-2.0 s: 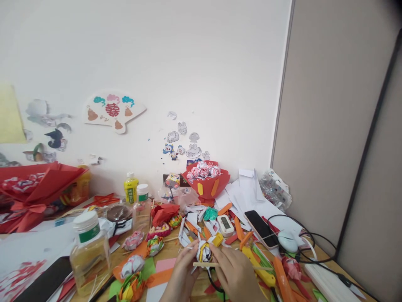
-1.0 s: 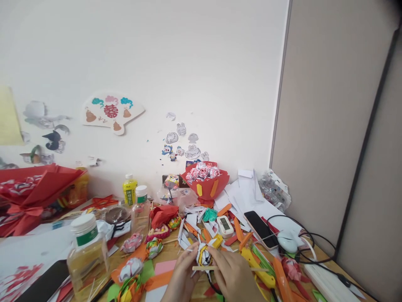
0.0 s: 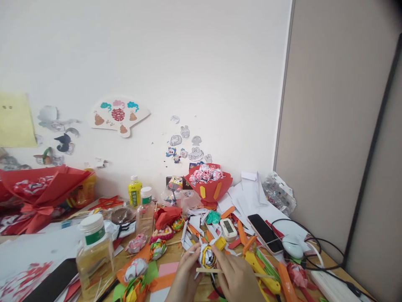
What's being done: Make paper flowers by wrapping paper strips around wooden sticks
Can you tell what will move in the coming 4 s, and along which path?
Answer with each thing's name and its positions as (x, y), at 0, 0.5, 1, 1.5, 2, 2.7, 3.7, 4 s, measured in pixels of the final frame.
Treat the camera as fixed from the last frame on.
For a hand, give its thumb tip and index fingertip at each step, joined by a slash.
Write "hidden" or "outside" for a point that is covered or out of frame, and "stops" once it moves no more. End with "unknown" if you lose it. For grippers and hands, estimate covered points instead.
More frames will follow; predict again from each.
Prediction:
yellow and white paper flower: (208, 256) (207, 257) (206, 253) (211, 250) (213, 258) (214, 262) stops
wooden stick: (220, 271) (220, 271) (221, 269) (222, 265) (223, 260) (227, 261) (224, 264) (224, 264)
left hand: (201, 250)/(200, 244) (200, 250)/(201, 246) (199, 247)/(199, 242) (205, 257)/(202, 238) (207, 267)/(205, 241) (218, 273)/(204, 235) (212, 273)/(215, 247) (213, 274)/(215, 249)
right hand: (221, 266)/(212, 246) (222, 267)/(210, 247) (221, 263)/(212, 246) (223, 261)/(213, 243) (225, 257)/(217, 255) (225, 259)/(217, 259) (224, 253)/(220, 259) (222, 253)/(219, 257)

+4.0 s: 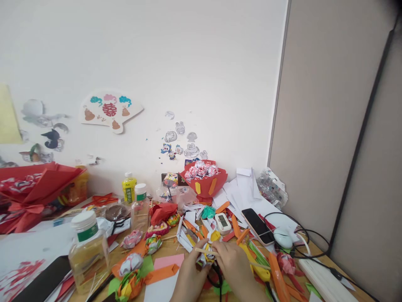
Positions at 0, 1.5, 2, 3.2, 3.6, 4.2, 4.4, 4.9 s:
yellow and white paper flower: (208, 253) (200, 244) (173, 224) (205, 244) (209, 249) (207, 250) stops
wooden stick: (217, 255) (215, 267) (240, 297) (215, 279) (213, 281) (211, 284) (211, 283) (214, 279)
left hand: (206, 265)/(209, 242) (201, 251)/(199, 231) (177, 231)/(172, 215) (203, 256)/(200, 233) (207, 262)/(207, 238) (208, 263)/(205, 238) (206, 263)/(204, 237) (204, 267)/(206, 237)
right hand: (215, 245)/(213, 249) (206, 267)/(202, 268) outside (220, 248)/(216, 252) (219, 254)/(217, 257) (216, 256)/(213, 259) (216, 257)/(212, 259) (219, 252)/(213, 254)

